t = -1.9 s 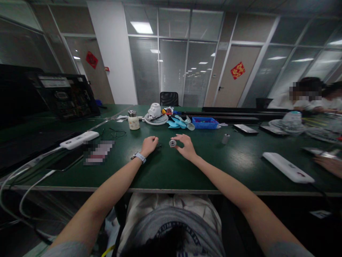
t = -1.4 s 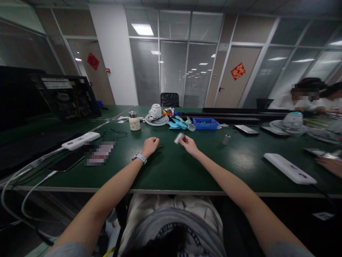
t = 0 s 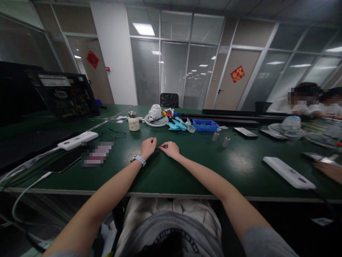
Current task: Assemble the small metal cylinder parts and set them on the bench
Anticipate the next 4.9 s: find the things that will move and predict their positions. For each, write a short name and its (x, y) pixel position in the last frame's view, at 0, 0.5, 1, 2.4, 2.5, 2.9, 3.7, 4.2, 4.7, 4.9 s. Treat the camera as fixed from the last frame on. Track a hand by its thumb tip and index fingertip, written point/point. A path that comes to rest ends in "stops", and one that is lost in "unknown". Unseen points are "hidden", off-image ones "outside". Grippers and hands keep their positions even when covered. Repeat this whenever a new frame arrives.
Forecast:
small silver metal cylinder: (226, 142) hidden hidden (186, 145) (174, 146) (168, 146) (176, 145) (179, 140) (176, 141) (178, 138)
left hand: (155, 138)/(156, 145) (157, 139)/(157, 146) (157, 139)/(157, 146) (167, 141)/(167, 143) (170, 143)/(169, 142) (166, 139)/(166, 139) (159, 141)/(159, 142) (154, 140)/(159, 142) stops
right hand: (157, 148)/(160, 148) (216, 128)/(219, 130) (218, 131)/(220, 133) (181, 148)/(185, 144) (168, 149)/(173, 145) (163, 150)/(167, 146) (178, 142)/(176, 141) (173, 143)/(178, 136) (179, 144)/(175, 137) (175, 142)/(176, 133)

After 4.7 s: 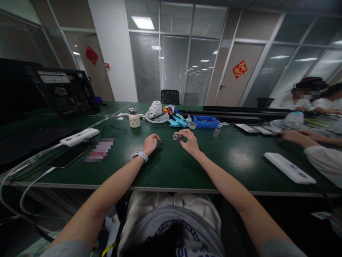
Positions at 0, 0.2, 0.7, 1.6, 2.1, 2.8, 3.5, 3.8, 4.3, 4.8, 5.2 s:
small silver metal cylinder: (177, 136) (178, 134) (177, 138) (193, 133) (236, 140) (233, 140) stops
left hand: (154, 139)/(160, 140) (154, 139)/(159, 140) (155, 140)/(159, 141) (154, 140)/(159, 141) (155, 141)/(159, 141) (152, 140)/(154, 135) (153, 140)/(156, 137) stops
right hand: (180, 140)/(175, 133) (176, 139)/(177, 129) (179, 135)/(177, 136) (190, 130)/(193, 130) (232, 139)/(240, 136) (159, 152)/(158, 145) (220, 133)/(225, 129) (227, 136)/(233, 134) stops

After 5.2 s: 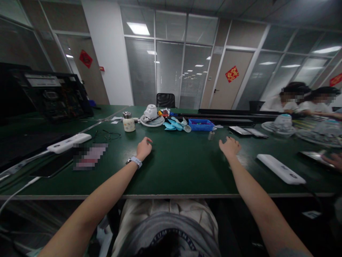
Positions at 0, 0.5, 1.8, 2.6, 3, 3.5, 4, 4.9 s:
small silver metal cylinder: (211, 136) (211, 136) (165, 147) (172, 144) (175, 145) (176, 144) (176, 145) (214, 139)
left hand: (148, 145)/(151, 142) (148, 145)/(151, 142) (165, 142)/(163, 136) (157, 146)/(155, 140) (155, 140)/(154, 139) (152, 138)/(153, 143) (150, 140)/(153, 146) (152, 141)/(153, 147)
right hand: (221, 140)/(226, 137) (216, 137)/(220, 131) (163, 155)/(164, 153) (173, 142)/(170, 143) (176, 141)/(171, 142) (177, 140)/(171, 142) (177, 140)/(173, 143) (209, 138)/(214, 138)

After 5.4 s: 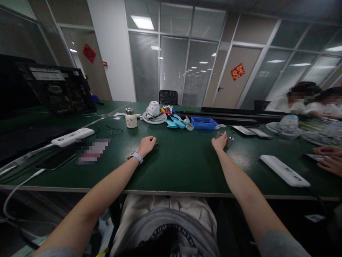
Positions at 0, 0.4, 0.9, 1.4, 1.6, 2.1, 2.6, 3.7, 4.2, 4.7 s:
small silver metal cylinder: (230, 142) (230, 142) (230, 142) hidden hidden hidden (231, 142) (166, 145) (166, 145) (176, 141)
left hand: (155, 138)/(155, 144) (150, 135)/(152, 140) (152, 137)/(154, 141) (153, 137)/(154, 142) (153, 137)/(155, 142) (154, 138)/(155, 142) (154, 138)/(155, 143) (165, 140)/(167, 137) (157, 142)/(155, 136) (155, 138)/(156, 135)
right hand: (214, 138)/(225, 132) (156, 146)/(159, 143) (210, 126)/(211, 126) (221, 130)/(222, 131) (220, 131)/(222, 132) (220, 132)/(222, 134) (226, 142)/(232, 141) (162, 148)/(163, 144) (164, 147)/(165, 143) (179, 136)/(174, 138)

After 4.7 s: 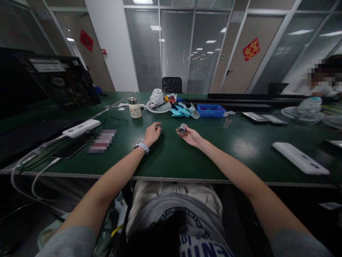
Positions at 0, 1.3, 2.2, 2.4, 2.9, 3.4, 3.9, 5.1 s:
small silver metal cylinder: (182, 129) (179, 134) (240, 131) stops
small dark metal pin: hidden (162, 135) (162, 135) (162, 135) (162, 135) (217, 119) hidden hidden
left hand: (160, 127)/(161, 124) (159, 128)/(164, 132) (158, 128)/(161, 134) (157, 127)/(160, 134) (154, 127)/(157, 131) (156, 128)/(159, 133) (157, 129)/(161, 134) (159, 130)/(162, 134)
right hand: (184, 125)/(180, 127) (176, 134)/(182, 130) (234, 128)/(242, 127) (234, 128)/(248, 125) (162, 134)/(165, 132) (214, 118)/(213, 117) (244, 125)/(243, 127) (226, 122)/(230, 121)

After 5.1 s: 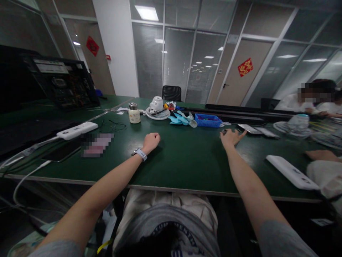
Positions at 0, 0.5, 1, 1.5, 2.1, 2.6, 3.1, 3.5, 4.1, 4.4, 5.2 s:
small silver metal cylinder: (223, 133) (182, 137) (169, 142) (176, 142) (179, 141) (180, 140) (182, 143) (179, 143) (199, 134) (223, 137) (226, 137)
left hand: (157, 137)/(160, 141) (166, 135)/(166, 134) (170, 138)/(169, 132) (163, 134)/(159, 131) (163, 135)/(163, 134) (159, 133)/(158, 138) (159, 135)/(158, 137) (158, 135)/(158, 137) (158, 136)/(161, 136) (158, 137)/(161, 137) (156, 135)/(158, 130)
right hand: (222, 133)/(227, 132) (184, 135)/(186, 130) (167, 145)/(169, 138) (173, 145)/(174, 139) (176, 144)/(179, 139) (183, 136)/(177, 137) (180, 137)/(179, 137) (174, 144)/(176, 139) (197, 131)/(198, 129) (219, 134)/(222, 132) (168, 142)/(170, 138)

